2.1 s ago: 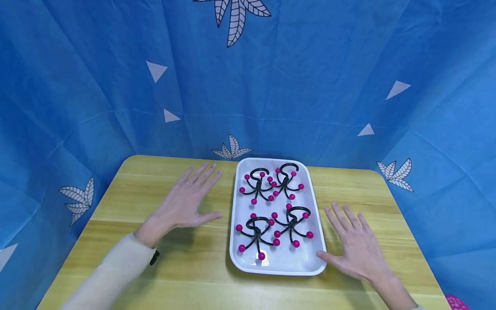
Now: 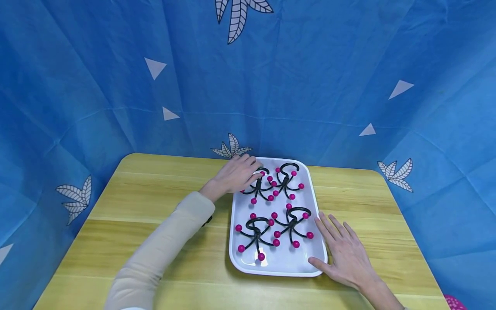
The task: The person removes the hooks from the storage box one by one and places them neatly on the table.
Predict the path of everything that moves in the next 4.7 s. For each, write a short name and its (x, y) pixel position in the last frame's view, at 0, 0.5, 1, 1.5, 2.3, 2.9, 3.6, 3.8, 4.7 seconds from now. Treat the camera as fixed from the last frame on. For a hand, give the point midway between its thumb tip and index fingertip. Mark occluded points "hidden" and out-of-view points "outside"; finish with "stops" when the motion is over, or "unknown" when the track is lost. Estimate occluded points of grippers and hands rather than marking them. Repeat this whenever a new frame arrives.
black hook with pink ball tips: (258, 185) (258, 185) (257, 184) (256, 180) (241, 174) (216, 174) (211, 177) stops
left hand: (263, 170) (262, 169) (262, 167) (261, 163) (244, 154) (220, 154) (214, 159) stops

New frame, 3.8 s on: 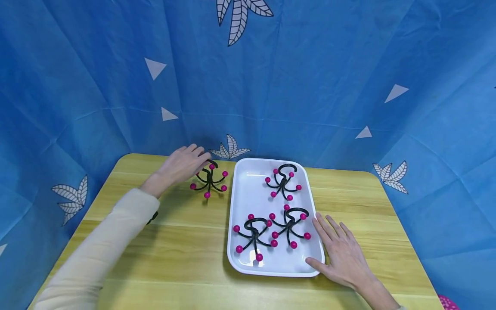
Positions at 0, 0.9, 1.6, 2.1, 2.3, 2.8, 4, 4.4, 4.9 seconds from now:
black hook with pink ball tips: (283, 183) (283, 183) (283, 183) (283, 183) (283, 183) (283, 183) (280, 181) (272, 180) (263, 176)
left hand: (211, 161) (212, 162) (249, 159) (276, 162) (281, 164) (288, 168) (287, 167) (280, 164) (269, 160)

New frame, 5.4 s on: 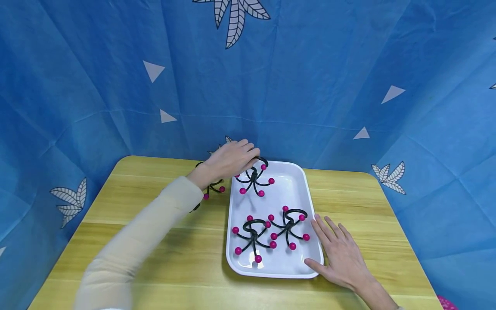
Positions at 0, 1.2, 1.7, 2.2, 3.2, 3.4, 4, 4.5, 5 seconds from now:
black hook with pink ball tips: (253, 177) (206, 176) (176, 178) (162, 179) (167, 180) stops
left hand: (257, 160) (203, 157) (171, 158) (156, 161) (161, 164) (162, 164) (160, 164) (161, 164) (180, 175)

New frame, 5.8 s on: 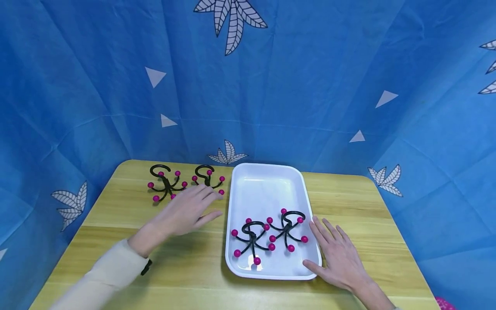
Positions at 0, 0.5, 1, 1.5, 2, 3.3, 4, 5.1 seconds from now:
black hook with pink ball tips: (253, 238) (253, 238) (253, 238) (253, 238) (253, 238) (243, 222) (218, 219) (202, 229)
left hand: (225, 204) (250, 221) (257, 226) (258, 226) (257, 224) (246, 207) (221, 202) (204, 213)

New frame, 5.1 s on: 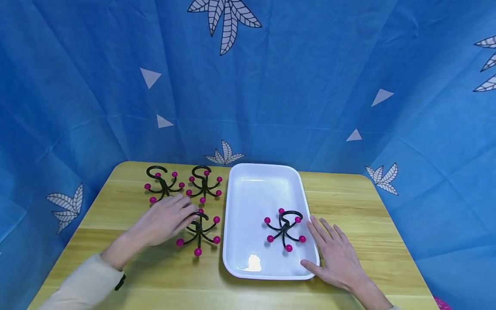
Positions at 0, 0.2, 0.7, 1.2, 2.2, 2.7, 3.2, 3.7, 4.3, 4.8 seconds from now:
left hand: (200, 214) (199, 215) (198, 216) (211, 212) (274, 217) (289, 213) (292, 213) (291, 212) stops

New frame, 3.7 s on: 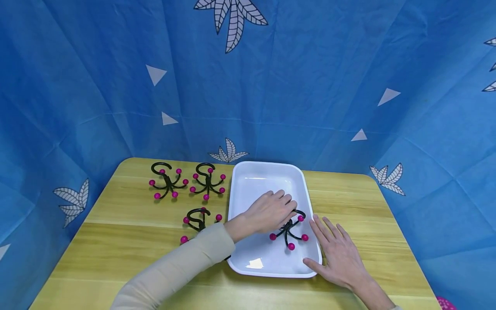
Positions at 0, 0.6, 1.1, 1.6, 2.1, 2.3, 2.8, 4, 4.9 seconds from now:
black hook with pink ball tips: (288, 226) (284, 224) (284, 222) (279, 218) (264, 213) (256, 210) (235, 205) (168, 200) (155, 222)
left hand: (294, 211) (293, 211) (293, 207) (286, 202) (269, 198) (261, 194) (236, 188) (162, 183) (148, 207)

